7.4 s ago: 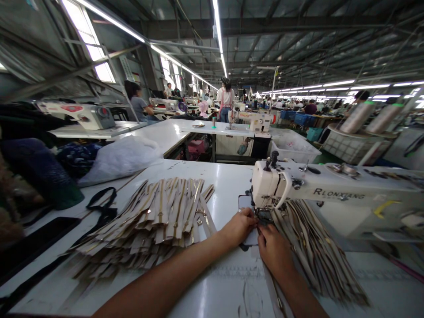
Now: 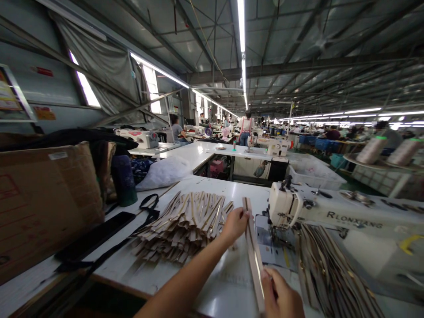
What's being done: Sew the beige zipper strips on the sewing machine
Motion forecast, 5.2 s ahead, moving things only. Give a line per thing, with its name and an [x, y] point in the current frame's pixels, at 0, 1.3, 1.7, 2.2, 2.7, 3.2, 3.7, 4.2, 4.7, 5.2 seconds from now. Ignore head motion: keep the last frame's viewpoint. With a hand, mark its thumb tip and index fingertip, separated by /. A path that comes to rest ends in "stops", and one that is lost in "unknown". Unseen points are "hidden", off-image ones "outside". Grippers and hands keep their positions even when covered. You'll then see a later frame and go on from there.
beige zipper strip: [254, 252] [267, 251] [271, 243] [271, 243] [271, 243] [272, 241] [272, 236] stops
left hand: [248, 213]/[249, 218] [266, 242]/[269, 243] [270, 234]/[271, 237] [271, 233]/[272, 234] [270, 232]/[272, 235] [270, 232]/[272, 234] [272, 252]/[277, 248] [272, 251]/[279, 250] [272, 255]/[281, 258] [273, 255]/[281, 259]

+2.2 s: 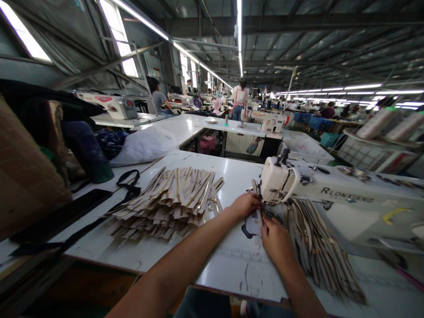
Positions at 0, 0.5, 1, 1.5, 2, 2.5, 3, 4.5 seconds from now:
beige zipper strip: [260, 217] [260, 217] [260, 216] [262, 212] [263, 212] [262, 212] [262, 212] [260, 208]
left hand: [260, 208]/[262, 209] [260, 208]/[261, 210] [259, 207]/[262, 210] [261, 226]/[266, 222] [261, 226]/[267, 224] [261, 229]/[268, 231] [261, 229]/[269, 233] [259, 217]/[261, 212]
right hand: [267, 224]/[262, 217] [268, 226]/[263, 219] [268, 225]/[263, 220] [268, 230]/[265, 227] [269, 232]/[268, 235] [277, 233]/[269, 235] [274, 234]/[269, 243] [272, 231]/[267, 222]

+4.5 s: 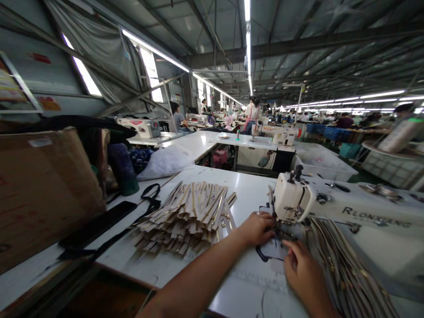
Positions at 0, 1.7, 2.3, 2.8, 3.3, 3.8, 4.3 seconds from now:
beige zipper strip: [275, 225] [293, 266] [287, 285] [292, 296] [289, 293] [289, 293] [289, 297]
left hand: [274, 236]/[277, 230] [288, 246]/[288, 239] [279, 244]/[281, 247] [278, 245]/[286, 244] [278, 244]/[282, 244] [278, 239]/[281, 241] [277, 239]/[279, 241]

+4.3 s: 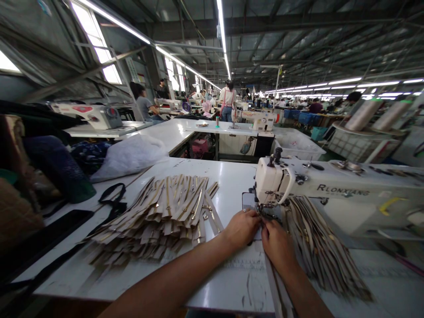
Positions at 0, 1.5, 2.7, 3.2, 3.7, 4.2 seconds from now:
beige zipper strip: [272, 274] [271, 274] [264, 249] [260, 235] [232, 217] hidden
left hand: [260, 223]/[262, 225] [262, 225]/[266, 222] [259, 226]/[261, 225] [261, 230]/[257, 228] [232, 211]/[237, 203] unknown
right hand: [266, 226]/[262, 221] [271, 242]/[263, 240] [264, 223]/[260, 220] [263, 225]/[259, 221] [258, 227]/[252, 223] [258, 226]/[252, 224]

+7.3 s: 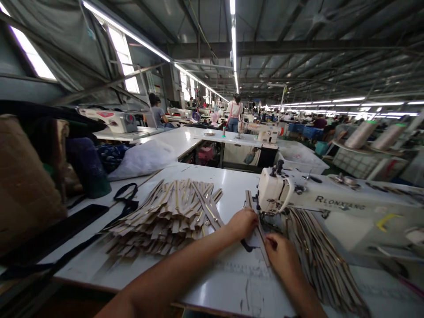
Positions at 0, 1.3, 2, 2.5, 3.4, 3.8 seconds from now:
left hand: [254, 224]/[258, 227] [256, 221]/[258, 224] [259, 217]/[261, 222] [259, 216]/[261, 221] [260, 227]/[258, 218] [261, 239]/[267, 235]

